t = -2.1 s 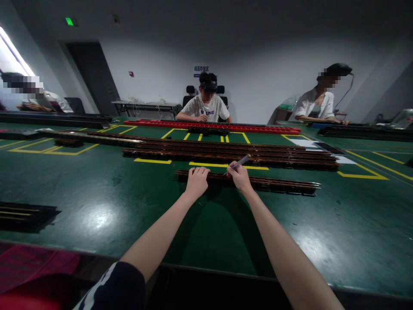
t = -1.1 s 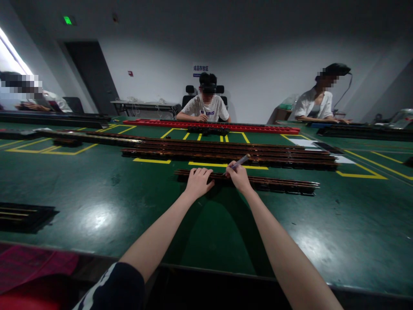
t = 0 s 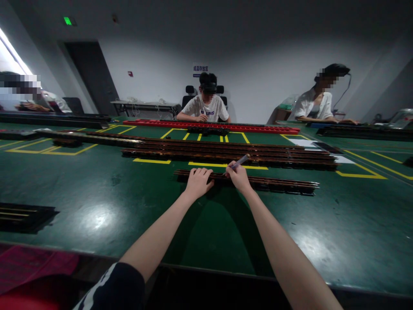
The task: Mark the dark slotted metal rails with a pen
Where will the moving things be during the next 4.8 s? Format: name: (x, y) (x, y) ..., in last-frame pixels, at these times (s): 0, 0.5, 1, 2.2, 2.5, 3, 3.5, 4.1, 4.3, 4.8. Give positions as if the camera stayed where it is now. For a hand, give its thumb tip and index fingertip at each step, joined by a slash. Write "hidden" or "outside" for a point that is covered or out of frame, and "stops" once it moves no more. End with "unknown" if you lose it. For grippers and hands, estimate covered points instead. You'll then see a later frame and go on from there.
bundle of short dark slotted metal rails: (245, 182) (244, 182) (244, 182) (236, 181) (232, 180) stops
left hand: (213, 179)/(213, 172) (213, 179)/(213, 173) (214, 178)/(213, 174) (206, 178)/(213, 172) (204, 178)/(212, 173) (204, 178)/(212, 173) (213, 180)/(214, 172) stops

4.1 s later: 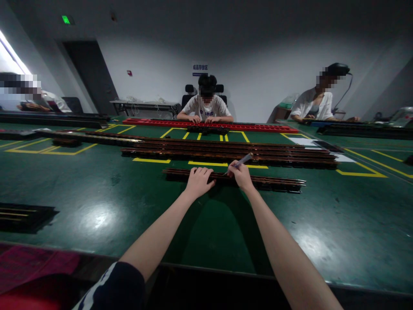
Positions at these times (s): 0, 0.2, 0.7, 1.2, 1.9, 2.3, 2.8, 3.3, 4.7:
bundle of short dark slotted metal rails: (231, 179) (231, 179) (231, 179) (231, 179) (230, 179) (229, 180) (225, 179) (220, 178) (217, 178)
left hand: (215, 179)/(214, 172) (215, 179)/(214, 172) (215, 178)/(214, 173) (215, 178)/(214, 173) (214, 178)/(213, 173) (211, 177)/(213, 172) (208, 177)/(213, 171) (203, 177)/(213, 170) (212, 179)/(214, 171)

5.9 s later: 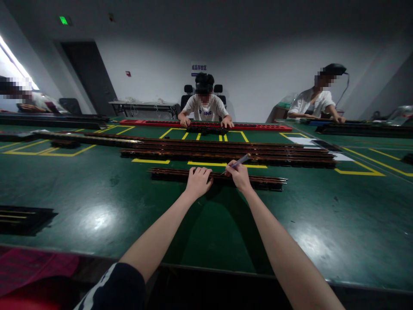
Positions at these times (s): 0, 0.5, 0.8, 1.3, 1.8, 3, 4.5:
bundle of short dark slotted metal rails: (217, 178) (213, 178) (209, 178) (207, 178) (207, 177) (205, 178) (202, 177)
left hand: (212, 177)/(212, 173) (208, 177)/(212, 173) (205, 177)/(212, 171) (204, 178)/(212, 172) (203, 177)/(212, 172) (214, 179)/(213, 171) (210, 178)/(211, 173)

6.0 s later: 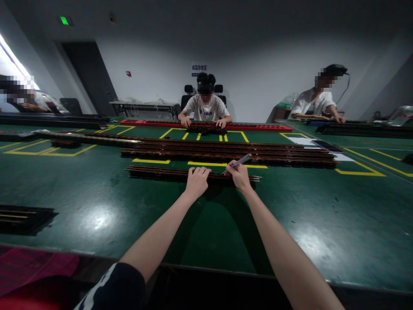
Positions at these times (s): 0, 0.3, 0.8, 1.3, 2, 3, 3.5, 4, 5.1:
left hand: (203, 177)/(212, 172) (203, 177)/(211, 172) (206, 177)/(213, 172) (213, 180)/(214, 172) stops

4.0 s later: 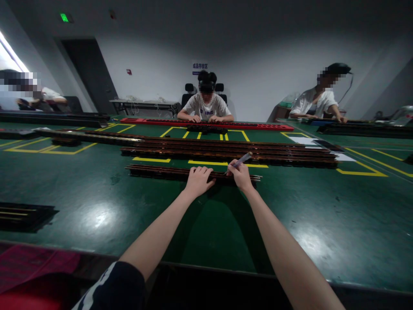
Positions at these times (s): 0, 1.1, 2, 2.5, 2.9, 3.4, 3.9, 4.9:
bundle of short dark slotted metal rails: (194, 175) (194, 175) (189, 174) (186, 174) stops
left hand: (215, 178)/(213, 171) (215, 178)/(213, 172) (210, 176)/(213, 171) (207, 176)/(213, 171) (205, 175)/(212, 171) (204, 175)/(211, 171) (213, 177)/(214, 170) (214, 178)/(213, 171)

